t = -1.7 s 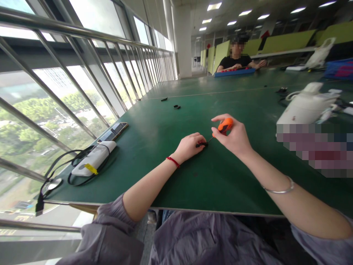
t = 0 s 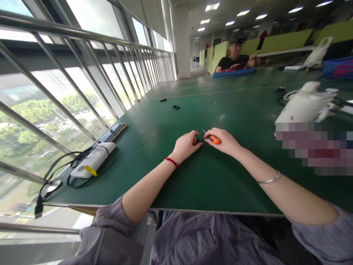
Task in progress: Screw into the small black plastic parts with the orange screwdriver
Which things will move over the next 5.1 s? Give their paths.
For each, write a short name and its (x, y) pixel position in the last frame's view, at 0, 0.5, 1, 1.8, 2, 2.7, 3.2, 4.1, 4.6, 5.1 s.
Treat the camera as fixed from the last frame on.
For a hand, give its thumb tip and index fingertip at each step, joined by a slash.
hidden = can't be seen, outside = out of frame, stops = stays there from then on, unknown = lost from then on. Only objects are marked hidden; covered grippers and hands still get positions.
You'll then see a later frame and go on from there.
small black plastic part: (199, 142) (201, 141) (201, 141) (200, 141) (200, 141) (200, 139) (199, 141) (126, 131) (128, 139) (126, 139)
left hand: (201, 144)/(199, 137) (199, 141)/(201, 140) (200, 142)/(201, 142) (199, 142)/(200, 142) (197, 140)/(197, 140) (199, 142)/(200, 141) (198, 142)/(197, 142) (131, 132)/(129, 132) (129, 139)/(126, 139) (125, 137)/(123, 138)

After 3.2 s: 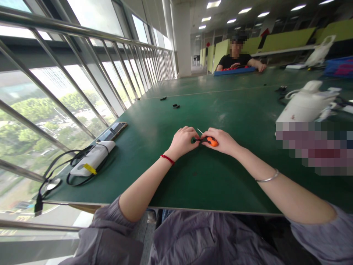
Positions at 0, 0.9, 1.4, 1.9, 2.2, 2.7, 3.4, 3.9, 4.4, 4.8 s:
orange and black screwdriver: (210, 140) (214, 137) (213, 137) (213, 138) (213, 138) (213, 138) (213, 139) (217, 130) (234, 122) (235, 125)
small black plastic part: (199, 140) (125, 129) (127, 138) (125, 138) (125, 138) (125, 138) (126, 138) (162, 128) (205, 141) (203, 141)
left hand: (198, 141)/(197, 141) (131, 131)/(129, 131) (129, 138)/(126, 138) (124, 136)/(122, 137) (125, 137)/(123, 138) (125, 137)/(123, 138) (126, 138)/(124, 138) (163, 130)/(162, 129) (206, 143)/(208, 142) (205, 144)/(207, 143)
right hand: (204, 143)/(202, 140) (210, 141)/(207, 138) (210, 141)/(206, 139) (210, 142)/(206, 139) (210, 142)/(206, 139) (210, 142)/(206, 139) (208, 144)/(205, 139) (208, 132)/(208, 134) (225, 118)/(229, 126) (225, 120)/(230, 130)

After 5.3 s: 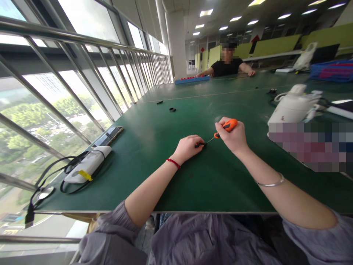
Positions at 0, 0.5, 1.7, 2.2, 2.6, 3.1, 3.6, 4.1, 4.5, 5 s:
right hand: (217, 125)/(221, 133) (214, 128)/(218, 121) (211, 130)/(215, 121) (211, 130)/(214, 121) (210, 132)/(211, 126) (211, 131)/(210, 125) (210, 130)/(211, 122) (212, 129)/(212, 123) (210, 129)/(211, 126) (211, 129)/(211, 126)

